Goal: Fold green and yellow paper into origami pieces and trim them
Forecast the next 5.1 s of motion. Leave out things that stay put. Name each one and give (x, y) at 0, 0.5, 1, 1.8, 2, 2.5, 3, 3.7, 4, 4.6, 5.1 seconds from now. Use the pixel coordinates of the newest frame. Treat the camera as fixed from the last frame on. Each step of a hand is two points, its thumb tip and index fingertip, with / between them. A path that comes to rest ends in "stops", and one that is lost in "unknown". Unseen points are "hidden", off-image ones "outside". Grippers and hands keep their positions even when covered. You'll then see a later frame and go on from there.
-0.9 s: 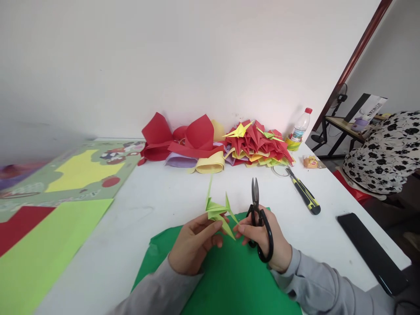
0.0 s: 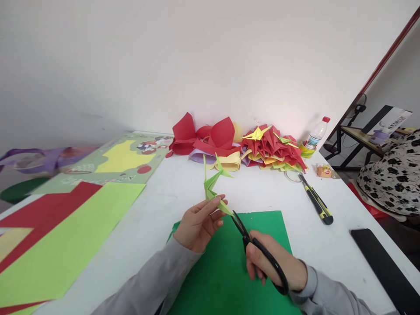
left hand: (224, 200)/(224, 197) (230, 201)/(230, 200) stops

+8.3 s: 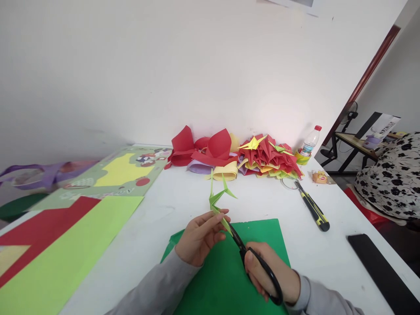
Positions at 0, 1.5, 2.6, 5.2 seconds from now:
black scissors: (250, 259) (250, 257) (312, 221) (325, 207)
black smartphone: (381, 273) (381, 273) (381, 273) (369, 248)
right hand: (245, 253)/(248, 270) (245, 255)/(254, 269) (299, 221)/(310, 231) (387, 253)/(382, 247)

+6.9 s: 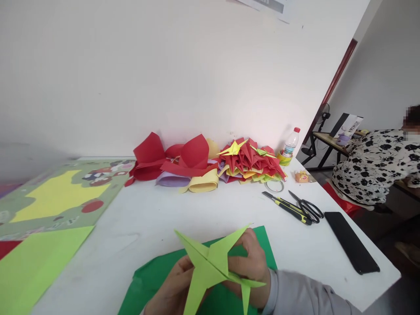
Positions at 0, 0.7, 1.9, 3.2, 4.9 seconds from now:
light green origami figure: (211, 262) (214, 268) (194, 247) (196, 250) (222, 236)
left hand: (211, 262)/(213, 255) (215, 271)/(215, 265) (206, 245)/(207, 245) (225, 259)/(217, 251) (234, 276)/(238, 249)

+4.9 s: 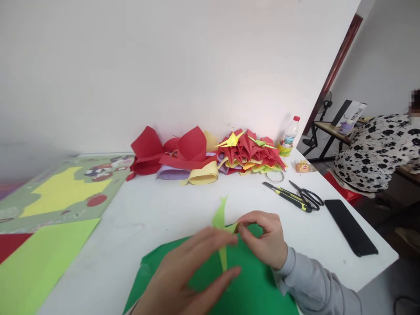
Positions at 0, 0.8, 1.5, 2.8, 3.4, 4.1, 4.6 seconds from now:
light green origami figure: (222, 224) (214, 238) (212, 239) (210, 244) (209, 245) (209, 242) (208, 241)
left hand: (233, 260)/(237, 236) (224, 241)/(234, 244) (218, 240)/(229, 247) (217, 239)/(217, 255) (218, 239)/(219, 253) (219, 237)/(208, 261) (218, 236)/(208, 262)
right hand: (241, 227)/(236, 229) (232, 235)/(230, 240) (230, 241)/(225, 233) (232, 247)/(221, 245) (233, 252)/(222, 248) (233, 252)/(223, 245) (237, 239)/(228, 240)

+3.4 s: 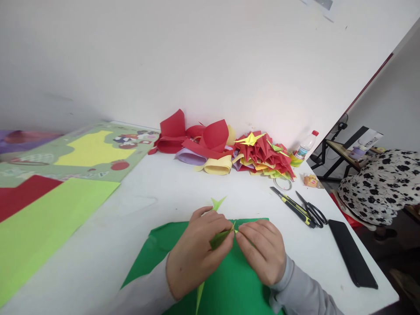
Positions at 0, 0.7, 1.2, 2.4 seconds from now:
left hand: (230, 229)/(228, 244) (233, 227)/(219, 248) (232, 226)/(219, 249) (234, 232)/(229, 254)
right hand: (244, 245)/(234, 239) (243, 246)/(234, 236) (248, 233)/(239, 233) (236, 237)/(239, 239)

